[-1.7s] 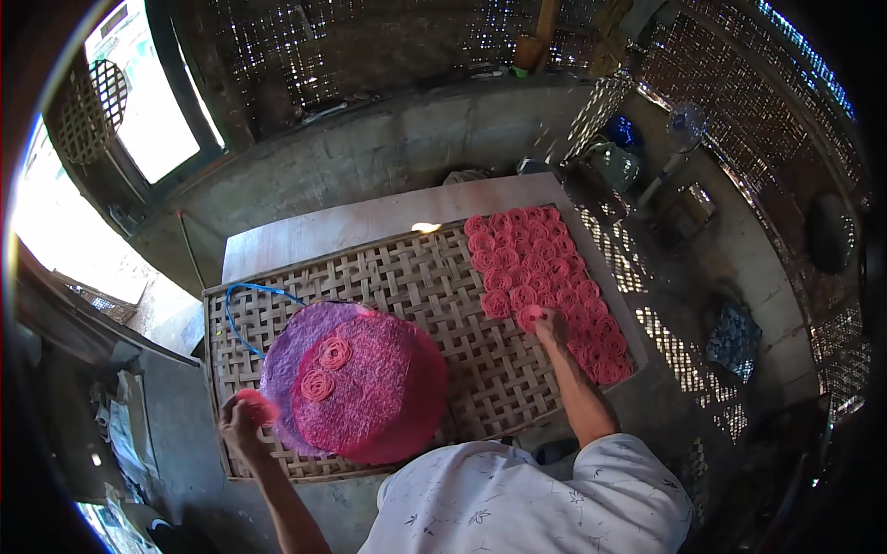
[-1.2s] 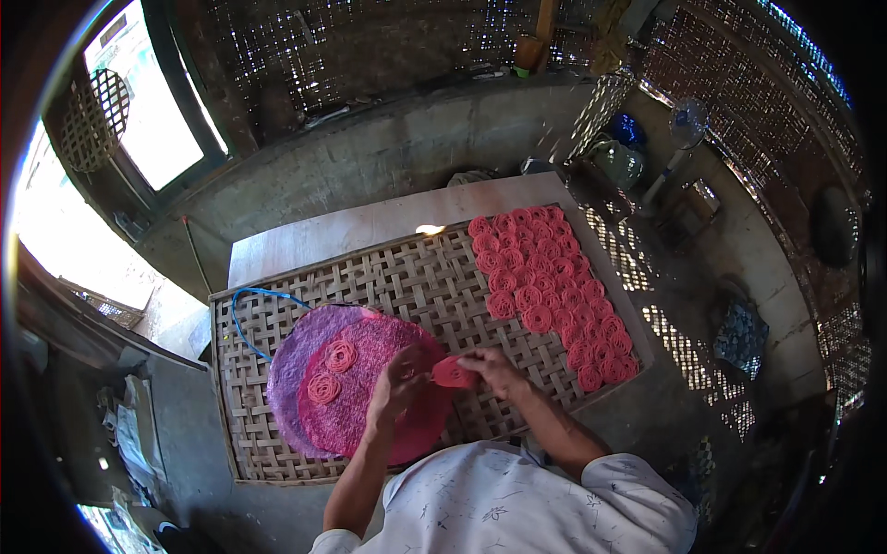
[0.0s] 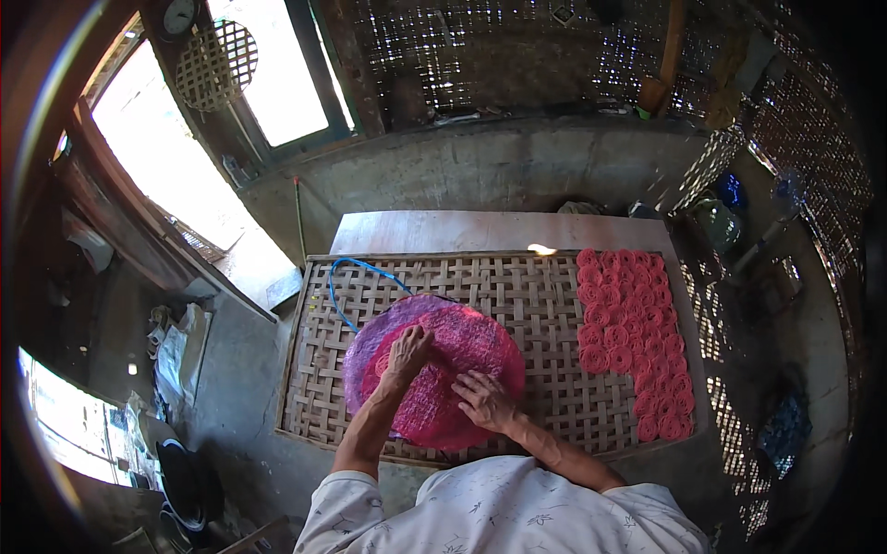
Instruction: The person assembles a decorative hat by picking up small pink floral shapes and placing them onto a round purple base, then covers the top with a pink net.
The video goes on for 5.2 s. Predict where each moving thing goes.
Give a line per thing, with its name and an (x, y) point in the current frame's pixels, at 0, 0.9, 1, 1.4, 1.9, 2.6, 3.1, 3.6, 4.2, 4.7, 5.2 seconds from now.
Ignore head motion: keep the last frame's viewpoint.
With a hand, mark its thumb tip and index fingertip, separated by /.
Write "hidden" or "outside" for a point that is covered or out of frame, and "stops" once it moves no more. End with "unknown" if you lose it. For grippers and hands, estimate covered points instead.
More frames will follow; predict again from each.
pink rosette: (420, 337) (417, 343) (462, 379) (572, 379) (614, 382) (619, 382) (619, 382) hidden hidden hidden hidden
pink rosette: (387, 364) (387, 364) (388, 366) (393, 370) (386, 367) (307, 348) (534, 395) (594, 384) (596, 381) hidden hidden
round pink net: (446, 374) (446, 374) (446, 374) (446, 374) (446, 374) (397, 342) (397, 347) (397, 347) (401, 345) (399, 342) (381, 349)
round purple net: (359, 360) (359, 360) (359, 360) (359, 360) (359, 360) (359, 360) (406, 418) (427, 415) (438, 413) (434, 405) (434, 446)
left hand: (426, 347)/(427, 338) (408, 335)/(399, 327) (450, 364)/(445, 353) (408, 381)/(395, 362) (387, 374)/(382, 369) (294, 348)/(298, 345) (462, 401)/(459, 387) (358, 415)/(340, 414) (380, 418)/(369, 412) (358, 386)/(362, 392) (382, 437)/(367, 424)
right hand: (460, 406)/(455, 387) (463, 381)/(460, 370) (473, 377)/(463, 371) (571, 374)/(567, 375) (620, 381)/(626, 373) (500, 388)/(501, 373) (537, 388)/(534, 387) (602, 383)/(610, 374) (488, 372)/(503, 363) (489, 370)/(492, 365) (496, 370)/(492, 359)

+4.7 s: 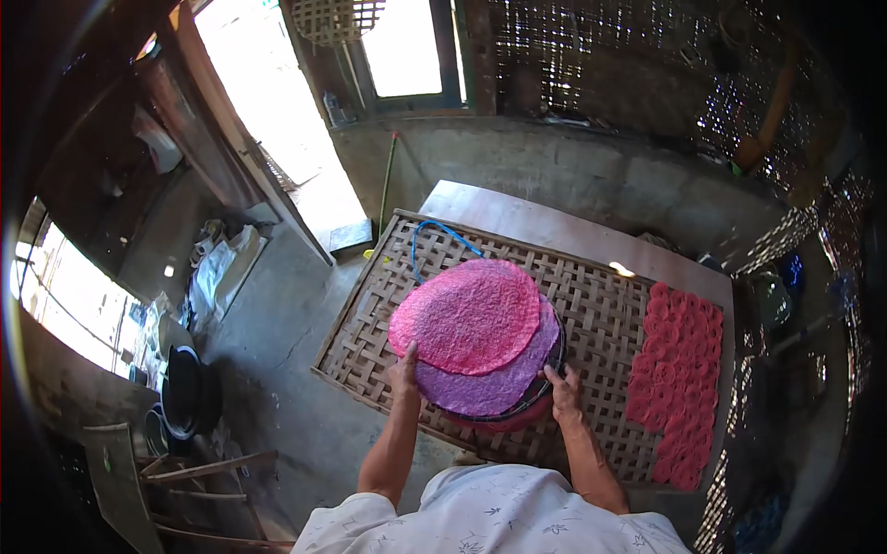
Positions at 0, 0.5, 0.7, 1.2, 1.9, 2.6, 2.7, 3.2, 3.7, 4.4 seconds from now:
round pink net: (466, 316) (453, 320) (435, 361) outside outside hidden hidden hidden hidden hidden
round purple net: (485, 386) (483, 424) (477, 451) outside outside hidden hidden hidden hidden hidden
round black lattice tray: (552, 363) (559, 372) (538, 393) outside hidden hidden hidden hidden hidden hidden
small yellow cup: hidden hidden hidden (501, 287) (501, 287) (501, 287) (501, 287) (501, 287) (511, 282) (528, 380)
small green cup: hidden hidden hidden (546, 357) (546, 357) (546, 357) (544, 353) (563, 318) (508, 284) (531, 383)
small dark red cup: hidden hidden hidden (419, 368) (419, 368) (419, 368) (424, 362) (424, 367) (401, 351) (490, 357)
left hand: (414, 347)/(412, 355) (430, 403)/(417, 386) (428, 441)/(415, 423) outside outside (430, 388)/(399, 363) (438, 369)/(412, 342) (406, 350)/(406, 345) (412, 348)/(409, 345) (508, 358)/(500, 350)
right hand: (546, 368)/(549, 364) (559, 368)/(558, 357) (548, 381)/(544, 371) (462, 478)/(456, 466) (432, 506)/(426, 495) (543, 384)/(553, 363) (535, 366)/(548, 340) (565, 306)/(559, 314) (505, 289)/(512, 276) (511, 396)/(517, 366)

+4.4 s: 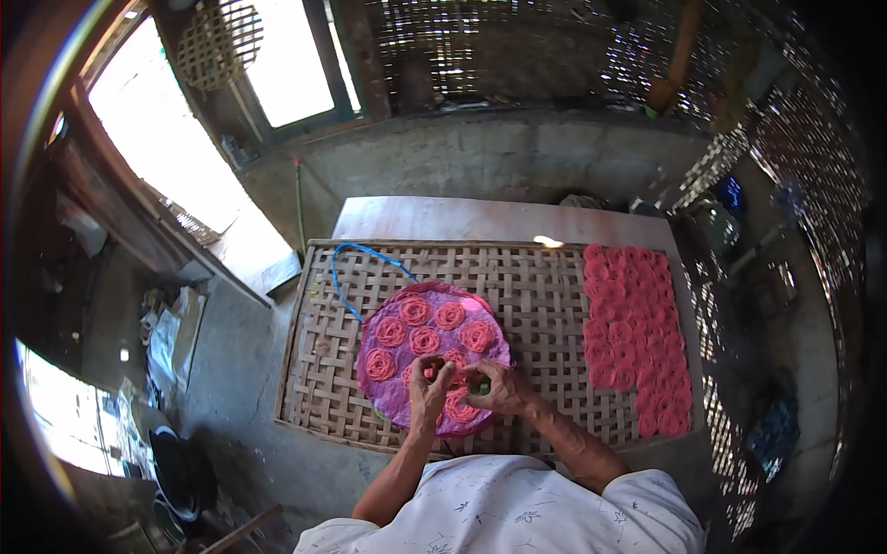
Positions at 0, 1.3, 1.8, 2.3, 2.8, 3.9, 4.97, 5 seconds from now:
small yellow cup: (477, 384) (621, 411) (605, 417) (567, 435) (555, 495) hidden hidden hidden
small dark red cup: (431, 373) (484, 401) (486, 397) (541, 407) (575, 477) hidden hidden hidden
left hand: (451, 367)/(442, 360) (483, 388)/(485, 389) (487, 393)/(490, 393) (541, 420)/(542, 386) (542, 487)/(589, 461) (457, 394)/(458, 374) (473, 374)/(465, 360) (474, 374)/(468, 359)
right hand: (466, 403)/(463, 372) (614, 399)/(632, 385) (597, 411)/(614, 391) (574, 423)/(578, 401) (565, 485)/(568, 470) (616, 393)/(620, 381) (604, 398)/(609, 388) (600, 398)/(605, 389)

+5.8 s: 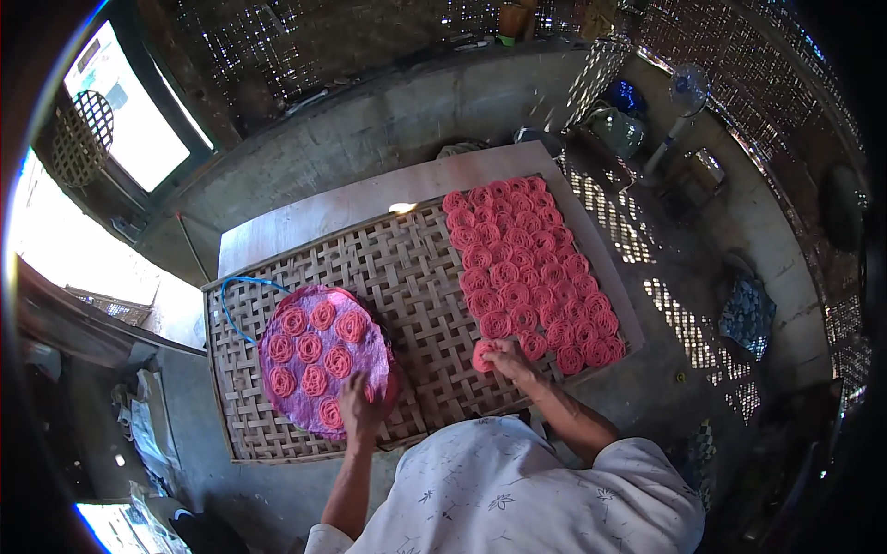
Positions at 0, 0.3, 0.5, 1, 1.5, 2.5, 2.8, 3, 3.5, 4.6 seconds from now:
pink rosette: (340, 360) (340, 360) (340, 360) (340, 360) (335, 361) (460, 379) (505, 365) (510, 363) stops
pink rosette: (485, 356) (500, 347) (500, 344) (502, 344) (502, 344) (502, 344) (502, 344) hidden hidden hidden
pink rosette: (333, 411) (333, 411) (333, 411) (333, 411) (333, 411) (333, 411) (328, 414) (332, 416) (330, 425) (554, 362)
pink rosette: hidden (359, 397) (356, 400) (461, 375) (535, 358) (539, 355) (539, 355) hidden hidden hidden
left hand: (375, 392)/(367, 374) (355, 401)/(348, 385) (354, 401)/(348, 396) (449, 411)/(452, 388) (330, 364)/(328, 348) (451, 418)/(459, 402) (341, 406)/(336, 388) (338, 419)/(337, 405) (340, 426)/(334, 418) (299, 376)/(292, 367)
right hand: (480, 355)/(477, 349) (505, 345)/(507, 336) (511, 339)/(512, 330) (466, 370)/(460, 370) (543, 359)/(548, 352) (460, 374)/(454, 383) (505, 368)/(510, 359) (511, 367)/(520, 355) (455, 394)/(464, 387) (547, 364)/(562, 353)

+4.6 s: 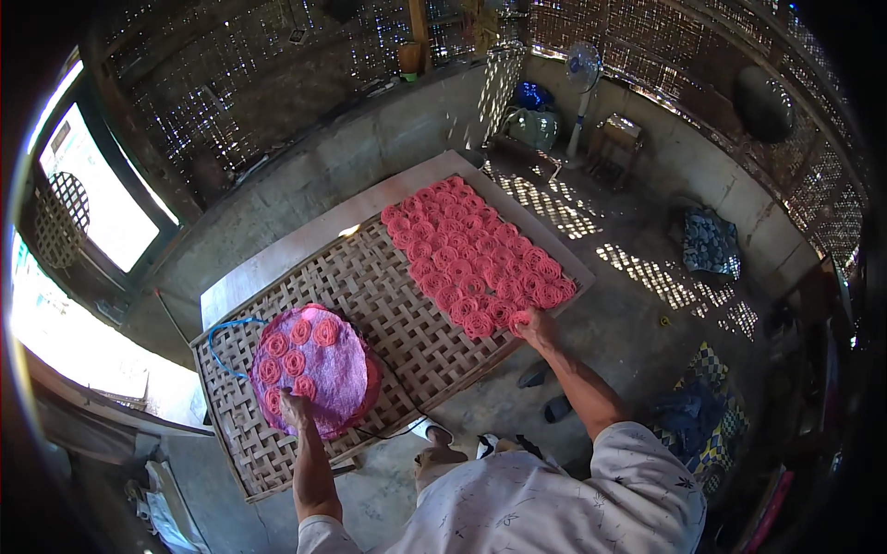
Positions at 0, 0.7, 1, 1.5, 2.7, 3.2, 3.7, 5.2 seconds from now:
pink rosette: (276, 343) (276, 343) (276, 343) (276, 343) (276, 343) (276, 343) (276, 343) (263, 326)
pink rosette: (299, 331) (299, 331) (299, 331) (299, 331) (299, 331) (312, 342) (313, 344) (366, 240)
pink rosette: (326, 332) (326, 332) (326, 332) (326, 332) (336, 297) (382, 236) (382, 226) (380, 225)
pink rosette: (302, 389) (459, 357) (498, 336) (476, 327) hidden hidden hidden hidden
left hand: (294, 398)/(287, 393) (434, 394)/(431, 373) (349, 394)/(338, 381) (325, 363)/(312, 363) (343, 295)/(336, 299) (312, 346)/(307, 343) (315, 342)/(306, 351) (253, 333)/(262, 337)
right hand: (516, 327)/(527, 314) (459, 350)/(457, 356) (501, 333)/(501, 335) (482, 332)/(489, 319) (350, 303)/(344, 290) (381, 235)/(382, 231) (388, 225)/(386, 215) (329, 293)/(328, 293)

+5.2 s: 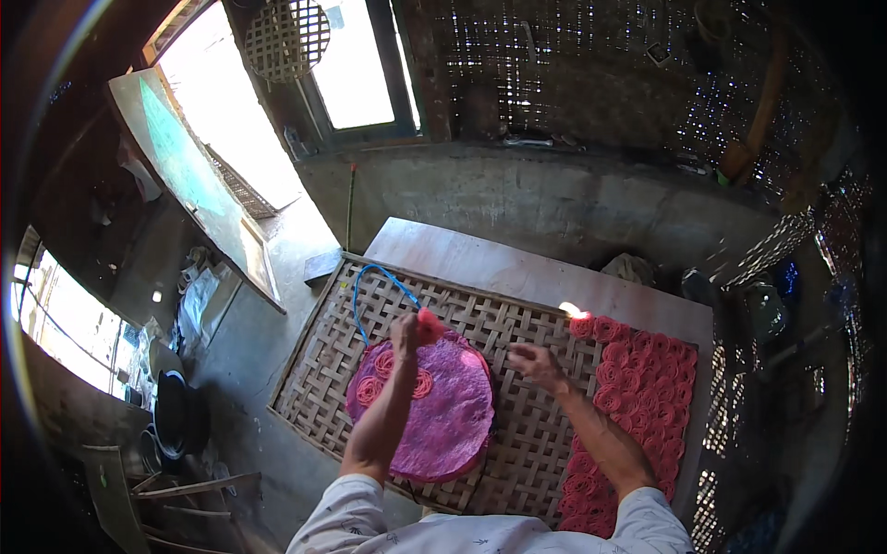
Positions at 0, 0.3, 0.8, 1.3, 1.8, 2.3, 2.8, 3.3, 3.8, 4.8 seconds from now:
pink rosette: (387, 364) (387, 364) (387, 364) (387, 364) (390, 362) (390, 349) (524, 387) (588, 371) (593, 375) hidden
pink rosette: (427, 325) (511, 351) (596, 351) (601, 352) hidden hidden hidden hidden hidden hidden
pink rosette: (419, 382) (419, 382) (422, 381) (436, 375) (575, 355) (581, 346) (582, 346) (582, 346) (582, 346) hidden
pink rosette: (370, 391) (370, 391) (370, 391) (370, 391) (370, 391) (370, 391) (370, 391) (367, 387) (347, 354) (571, 363)
left hand: (413, 316)/(418, 323) (503, 339)/(506, 343) (426, 388)/(427, 372) (447, 383)/(443, 379) (415, 371)/(402, 353) (387, 348)/(380, 345) (475, 369)/(468, 357) (382, 389)/(376, 381) (349, 352)/(345, 353) (492, 425)/(488, 420)
right hand: (511, 358)/(511, 349) (523, 343)/(519, 343) (595, 345)/(599, 345) (536, 384)/(535, 390) (573, 351)/(573, 344) (588, 351)/(588, 338) (523, 373)/(519, 374) (593, 373)/(593, 360) (555, 384)/(555, 371) (580, 361)/(582, 349)

